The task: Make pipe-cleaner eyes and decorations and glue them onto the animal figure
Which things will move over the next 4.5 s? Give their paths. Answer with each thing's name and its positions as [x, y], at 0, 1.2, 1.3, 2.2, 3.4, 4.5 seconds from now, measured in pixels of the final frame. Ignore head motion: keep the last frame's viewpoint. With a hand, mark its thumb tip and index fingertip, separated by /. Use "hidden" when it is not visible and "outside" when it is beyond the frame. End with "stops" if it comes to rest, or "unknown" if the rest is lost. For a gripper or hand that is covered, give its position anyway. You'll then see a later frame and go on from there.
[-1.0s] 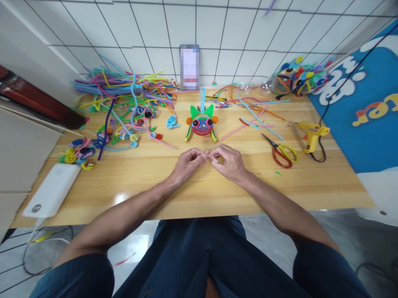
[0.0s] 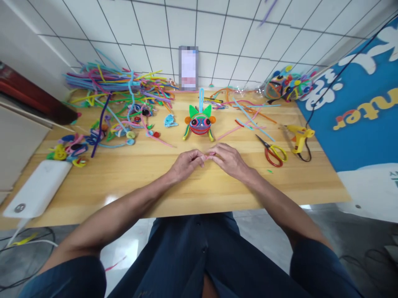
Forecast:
short pink pipe cleaner: [206, 156] [209, 156] [208, 156] [213, 155] [216, 161] [217, 160]
red and yellow scissors: [271, 151] [270, 148] [270, 147] [241, 168] [229, 173] [271, 148]
left hand: [207, 157]/[203, 165] [211, 160]/[206, 164] [211, 159]/[206, 163] [216, 157]/[212, 162] [218, 162]/[215, 167] [220, 159]/[215, 167]
right hand: [209, 155]/[205, 155] [276, 155]/[275, 149] [276, 153]/[276, 146] [233, 173]/[227, 163] [218, 177]/[221, 176] [242, 157]/[239, 153]

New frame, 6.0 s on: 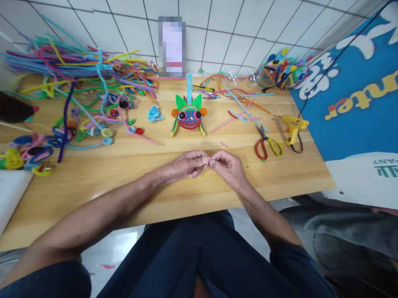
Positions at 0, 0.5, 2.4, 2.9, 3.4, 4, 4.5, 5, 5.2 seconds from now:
short pink pipe cleaner: [209, 161] [210, 159] [187, 149] [191, 130] [191, 125] stops
yellow hot glue gun: [294, 126] [294, 126] hidden [222, 130] [216, 131] [214, 129] stops
left hand: [212, 159]/[206, 165] [212, 161]/[207, 160] [185, 149]/[186, 151] [188, 132]/[185, 138] [187, 127]/[187, 131] stops

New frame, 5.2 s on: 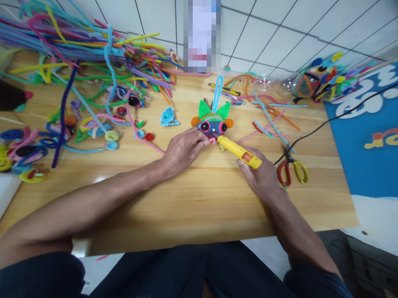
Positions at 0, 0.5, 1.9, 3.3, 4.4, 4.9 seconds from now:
yellow hot glue gun: [239, 152] [242, 151] [239, 152] [240, 152] [247, 152] [293, 149]

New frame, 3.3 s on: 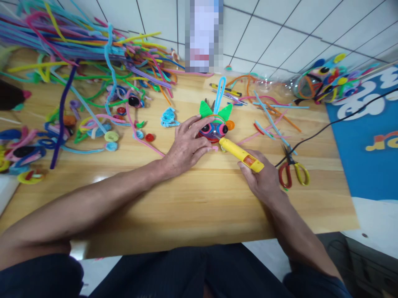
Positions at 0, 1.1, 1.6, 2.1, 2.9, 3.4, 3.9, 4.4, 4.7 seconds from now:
short pink pipe cleaner: [215, 148] [213, 148] [216, 145] [215, 144] [214, 141] [212, 138] stops
yellow hot glue gun: [242, 155] [249, 155] [293, 152] [337, 149] [329, 150] stops
left hand: [214, 150]/[211, 147] [214, 149]/[211, 147] [213, 148]/[211, 146] [214, 146]/[211, 145] [212, 141]/[209, 142] [208, 141]/[208, 136] [210, 140]/[208, 137] stops

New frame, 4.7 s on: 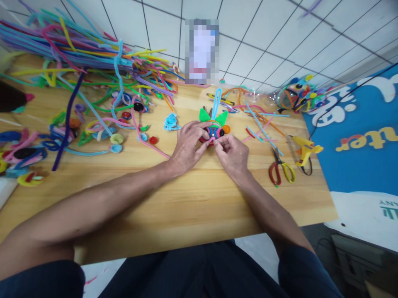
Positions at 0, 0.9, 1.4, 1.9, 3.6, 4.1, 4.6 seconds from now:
right hand: [216, 141]/[216, 145] [216, 142]/[212, 140] [216, 143]/[211, 139] [216, 142]/[211, 138] [211, 139]/[227, 119] stops

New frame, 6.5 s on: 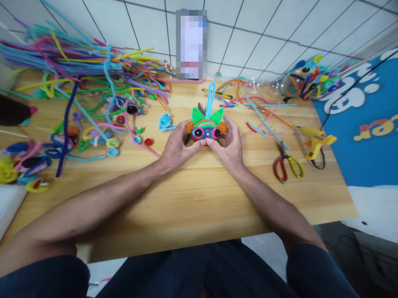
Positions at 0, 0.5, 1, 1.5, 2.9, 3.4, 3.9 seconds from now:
right hand: [205, 139]/[221, 116] [206, 139]/[219, 117] [208, 139]/[219, 116] [210, 139]/[207, 137] [210, 141]/[215, 127] stops

